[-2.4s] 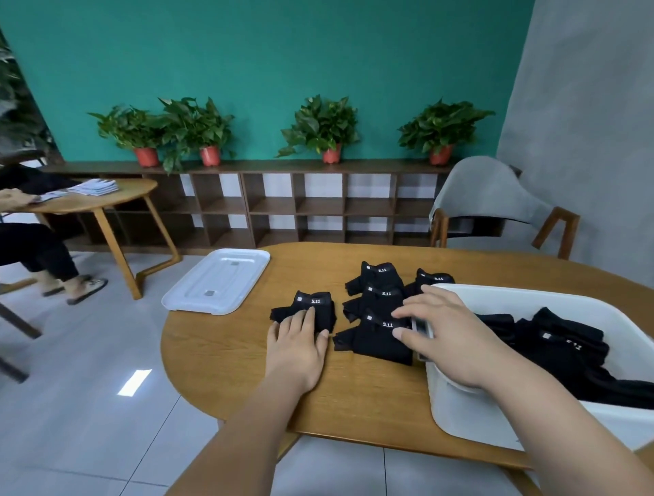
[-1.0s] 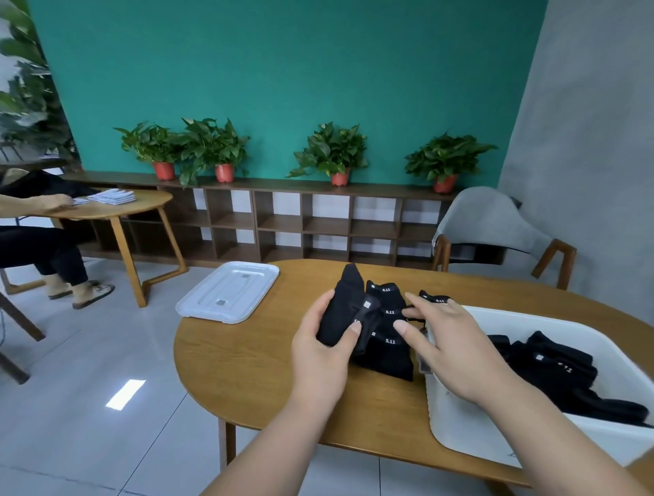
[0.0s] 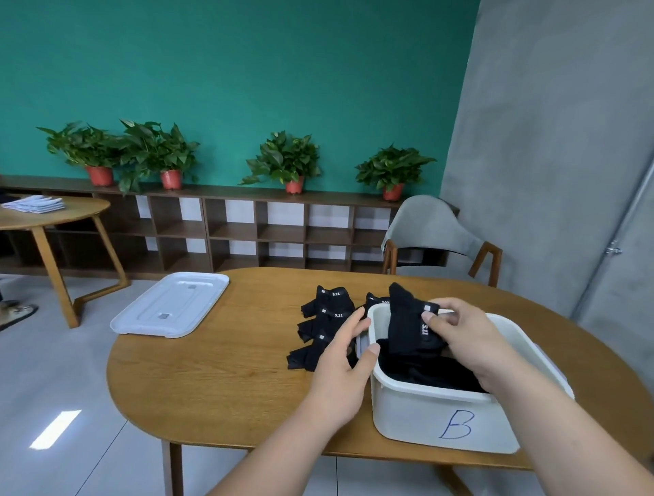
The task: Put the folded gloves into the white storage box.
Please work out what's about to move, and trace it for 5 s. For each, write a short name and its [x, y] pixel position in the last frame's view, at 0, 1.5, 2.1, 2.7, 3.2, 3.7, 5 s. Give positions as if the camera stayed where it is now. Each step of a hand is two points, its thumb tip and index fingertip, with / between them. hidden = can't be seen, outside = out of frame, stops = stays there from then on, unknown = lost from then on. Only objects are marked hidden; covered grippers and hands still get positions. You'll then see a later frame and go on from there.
folded black glove: [412, 325] [398, 358] stops
folded black glove: [311, 354] [337, 354] [330, 363] [310, 365] [311, 361] [357, 319] [447, 350]
left hand: [373, 345]/[362, 307] [317, 359]/[317, 331] [334, 370]/[332, 351] [317, 366]/[289, 346] [300, 366]/[298, 339] [341, 317]/[337, 287] [397, 333]/[407, 325]
right hand: [425, 313]/[423, 306] [364, 336]/[360, 316] [365, 337]/[359, 319] [363, 337]/[358, 319] [362, 338]/[358, 319] [370, 314]/[362, 297] [449, 331]/[443, 328]

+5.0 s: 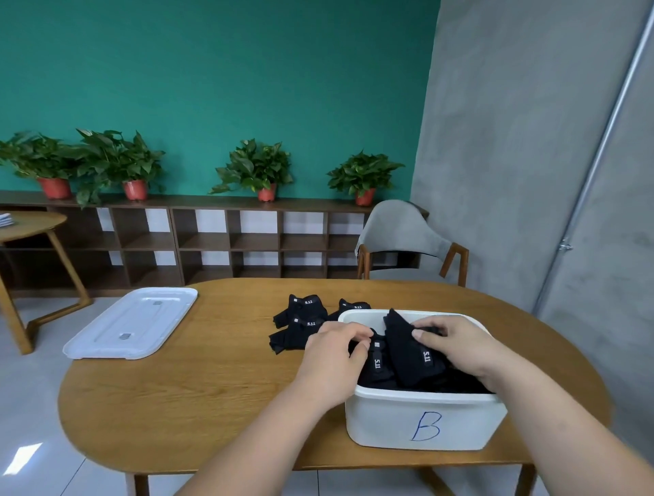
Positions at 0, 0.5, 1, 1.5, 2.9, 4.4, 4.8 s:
folded black glove: [295, 335] [295, 335] [295, 335] [309, 334] [290, 349] [327, 297] [391, 291]
left hand: [365, 340]/[374, 331] [369, 340]/[377, 336] [364, 337]/[371, 326] [309, 344]/[314, 325] [307, 363]/[303, 366] [336, 320]/[327, 285] [360, 324]/[353, 288]
right hand: [415, 334]/[410, 332] [396, 373]/[386, 343] [402, 366]/[389, 339] [336, 330]/[337, 301] [336, 330]/[334, 309] [342, 298]/[347, 267] [405, 285]/[411, 263]

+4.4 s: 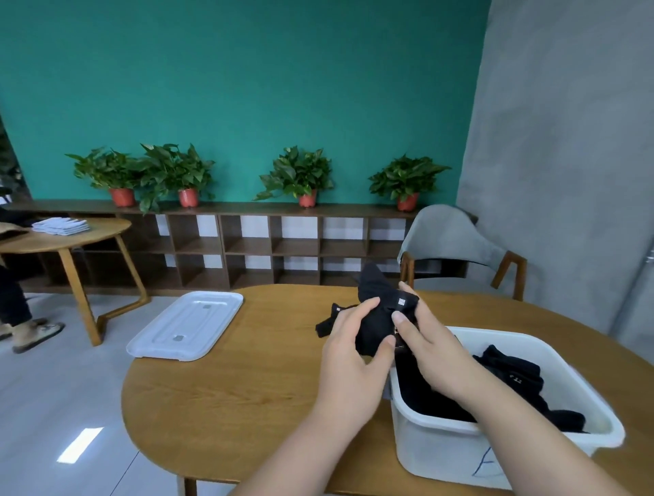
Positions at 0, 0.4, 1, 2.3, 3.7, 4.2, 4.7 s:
folded black glove: [380, 312] [450, 307] [520, 360] [534, 384] [535, 376] stops
folded black glove: [331, 321] [331, 321] [331, 321] [331, 321] [347, 318] [333, 345] [333, 370]
left hand: [388, 336]/[379, 298] [414, 342]/[406, 302] [470, 381]/[473, 362] [456, 342]/[464, 320] [367, 344]/[354, 317] [349, 361]/[337, 339] [345, 379]/[341, 372]
right hand: [395, 312]/[399, 279] [466, 301]/[472, 276] [531, 354]/[547, 323] [481, 347]/[475, 315] [400, 334]/[396, 314] stops

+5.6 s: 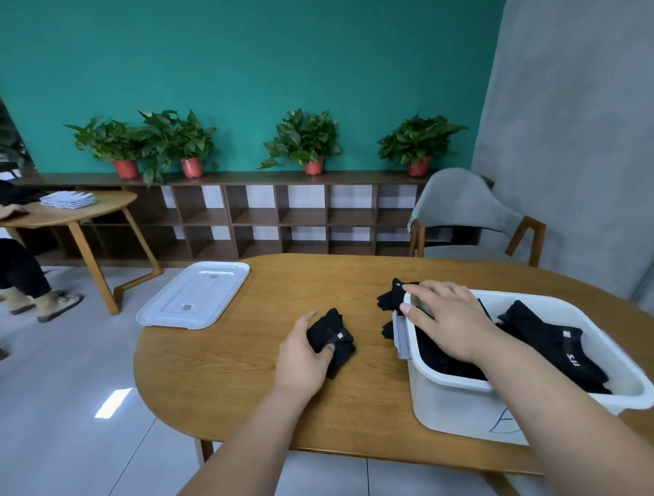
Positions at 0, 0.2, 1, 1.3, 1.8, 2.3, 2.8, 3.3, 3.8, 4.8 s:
folded black glove: [331, 341] [335, 314] [465, 265] [484, 305] [452, 334] [470, 345] [492, 352] stops
folded black glove: [388, 330] [388, 330] hidden hidden hidden hidden [420, 318] [414, 320] [388, 337] [356, 345]
left hand: [331, 344]/[316, 307] [337, 321]/[318, 282] [401, 282]/[391, 249] [415, 316]/[407, 284] [412, 317]/[409, 292] [432, 322]/[428, 297] [417, 333]/[417, 309] [436, 348]/[427, 314] [413, 344]/[405, 329] [358, 357]/[349, 332]
right hand: [406, 302]/[404, 284] [410, 295]/[409, 274] [484, 244]/[477, 230] [494, 280]/[488, 281] [438, 324]/[433, 303] [469, 338]/[461, 315] [465, 312]/[458, 289] [465, 313]/[457, 288] [464, 312]/[456, 289] [424, 288]/[420, 275]

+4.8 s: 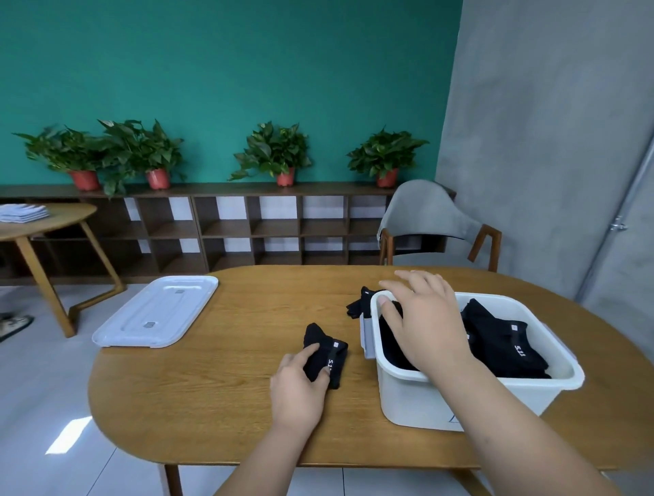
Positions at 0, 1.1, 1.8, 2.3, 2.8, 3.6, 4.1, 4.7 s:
folded black glove: [326, 355] [416, 284] [455, 327] [450, 335] [471, 322] hidden hidden hidden
folded black glove: [361, 304] [361, 304] [361, 304] [361, 304] [361, 304] [361, 304] [382, 289] [374, 322]
left hand: [326, 366]/[317, 342] [386, 323]/[366, 269] [417, 336]/[418, 315] [419, 336]/[421, 320] [438, 320]/[439, 304] [376, 325]/[373, 301] [381, 341]/[375, 295] [379, 335]/[375, 333]
right hand: [385, 295]/[382, 283] [432, 278]/[432, 253] [464, 326]/[466, 307] [444, 347]/[440, 314] [461, 308]/[462, 282] [425, 316]/[425, 291] [427, 317]/[427, 294] [423, 320]/[422, 299]

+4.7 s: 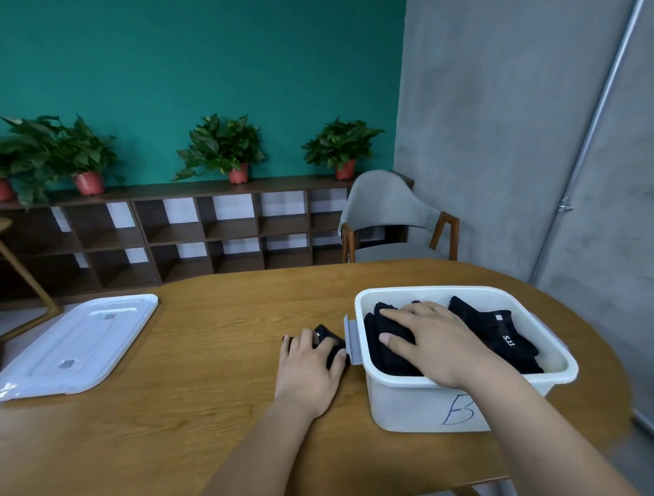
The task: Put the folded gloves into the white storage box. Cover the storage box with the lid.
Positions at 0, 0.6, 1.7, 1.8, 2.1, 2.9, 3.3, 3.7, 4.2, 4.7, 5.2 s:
folded black glove: [327, 344] [312, 380] [373, 286] [410, 279] [500, 293] [458, 323] [453, 323] hidden hidden hidden hidden
left hand: [339, 348]/[336, 345] [316, 381]/[302, 363] [361, 296]/[362, 267] [382, 299]/[380, 267] [452, 356]/[449, 317] [449, 363]/[425, 335] [444, 363]/[421, 334] [430, 354]/[402, 307] [255, 361]/[244, 329] [147, 411]/[133, 386] [121, 388]/[88, 371]
right hand: [383, 331]/[383, 304] [372, 333]/[373, 307] [387, 276]/[385, 249] [421, 266]/[423, 239] [508, 275]/[510, 257] [454, 316]/[455, 284] [430, 337]/[429, 313] [429, 318]/[440, 283] [270, 354]/[279, 302] [186, 431]/[205, 380] [199, 437]/[212, 389]

